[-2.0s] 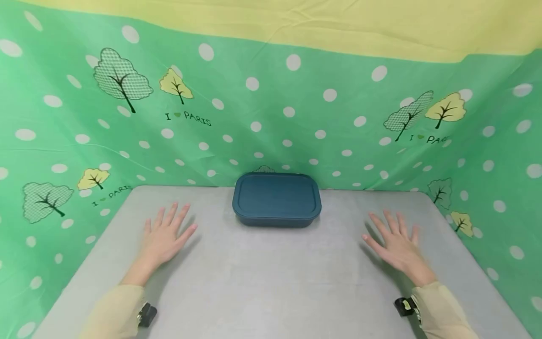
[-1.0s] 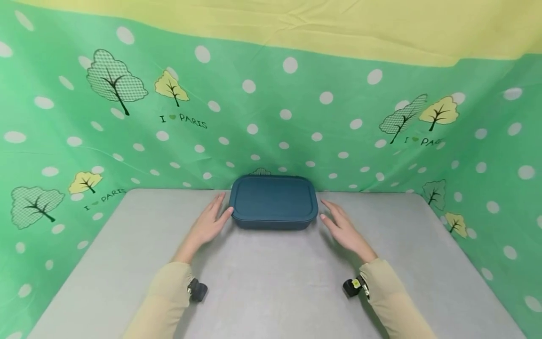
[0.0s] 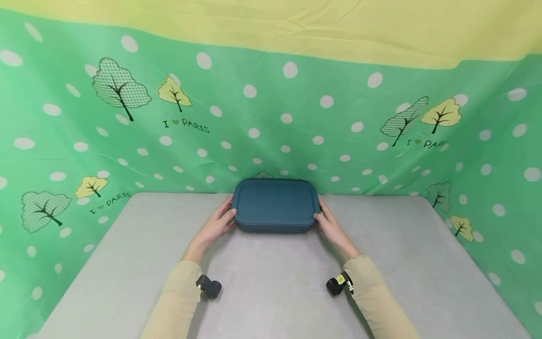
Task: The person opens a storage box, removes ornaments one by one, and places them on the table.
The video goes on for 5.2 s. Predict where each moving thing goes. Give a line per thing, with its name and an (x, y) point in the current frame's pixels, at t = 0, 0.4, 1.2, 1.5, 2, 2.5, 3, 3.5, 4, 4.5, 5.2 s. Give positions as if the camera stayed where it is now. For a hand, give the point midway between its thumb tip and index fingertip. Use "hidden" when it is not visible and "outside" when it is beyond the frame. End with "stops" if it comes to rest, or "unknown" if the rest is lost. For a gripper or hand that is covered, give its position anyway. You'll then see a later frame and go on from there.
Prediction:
teal box lid: (276, 202) (275, 202) (277, 198) (279, 202) (284, 213) (302, 220) (332, 219) (360, 218) (373, 214) (375, 214) (367, 219)
left hand: (230, 203) (229, 204) (227, 203) (228, 209) (232, 222) (250, 226) (280, 224) (312, 223) (331, 217) (337, 222) (333, 227)
right hand: (316, 206) (315, 206) (319, 206) (322, 211) (327, 223) (347, 229) (378, 227) (406, 223) (420, 219) (419, 220) (407, 225)

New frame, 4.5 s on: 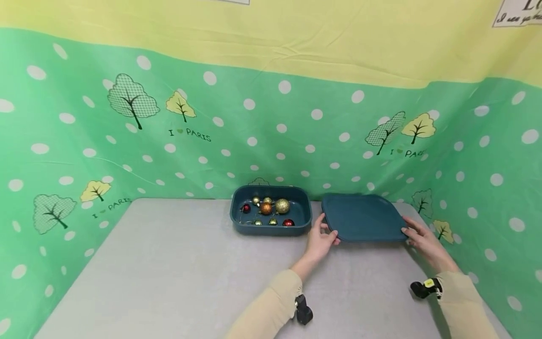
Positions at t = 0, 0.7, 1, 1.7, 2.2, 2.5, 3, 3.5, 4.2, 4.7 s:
left hand: (328, 224) (324, 229) (324, 229) (317, 237) (297, 243) (283, 245) (255, 247) (223, 230) (240, 202) (238, 203)
right hand: (403, 223) (393, 227) (399, 227) (368, 228) (342, 232) (327, 230) (313, 218) (295, 212) (283, 208) (277, 214)

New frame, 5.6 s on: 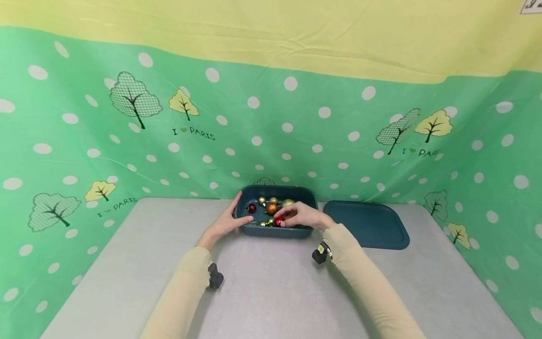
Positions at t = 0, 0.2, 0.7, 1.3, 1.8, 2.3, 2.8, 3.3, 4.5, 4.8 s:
shiny red ball ornament: (279, 221) (282, 215) (293, 216) (309, 226) (322, 235) (331, 245) (330, 251) stops
right hand: (275, 223) (277, 216) (289, 215) (305, 227) (320, 236) (328, 246) (327, 253) (326, 252) (305, 218) (298, 213)

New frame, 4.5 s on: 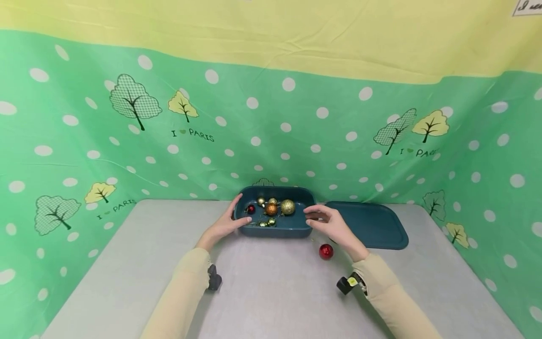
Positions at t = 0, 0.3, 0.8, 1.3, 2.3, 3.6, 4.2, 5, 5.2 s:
large glittery gold ball ornament: (288, 207) (288, 207) (288, 207) (287, 207) (287, 208) (284, 203) (298, 209) (313, 224) (320, 227)
right hand: (304, 218) (297, 213) (290, 203) (284, 199) (282, 202) (283, 201) (297, 206) (313, 222) (320, 224)

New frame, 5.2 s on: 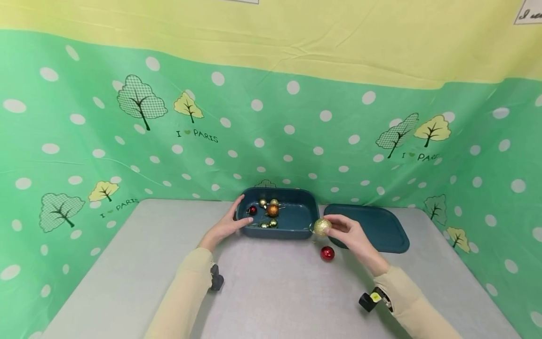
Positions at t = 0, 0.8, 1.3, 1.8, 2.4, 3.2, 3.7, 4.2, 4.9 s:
large glittery gold ball ornament: (322, 228) (343, 235) (344, 243) stops
right hand: (322, 225) (344, 234) (346, 242) (339, 244) (342, 235) (318, 228) (298, 221) (275, 217) (269, 220)

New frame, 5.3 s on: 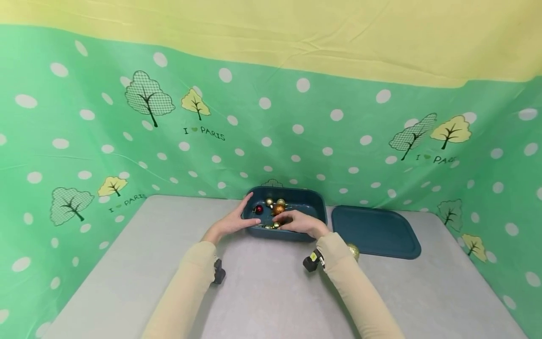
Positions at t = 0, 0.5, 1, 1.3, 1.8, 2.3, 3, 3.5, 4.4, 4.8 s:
small shiny gold ornament: (277, 225) (274, 226) (275, 222) (277, 216) (284, 217) (301, 225) (329, 235) (348, 243) (364, 253) (363, 256)
right hand: (273, 226) (271, 228) (272, 224) (274, 218) (281, 217) (298, 226) (327, 237) (346, 243) (365, 255) (362, 257)

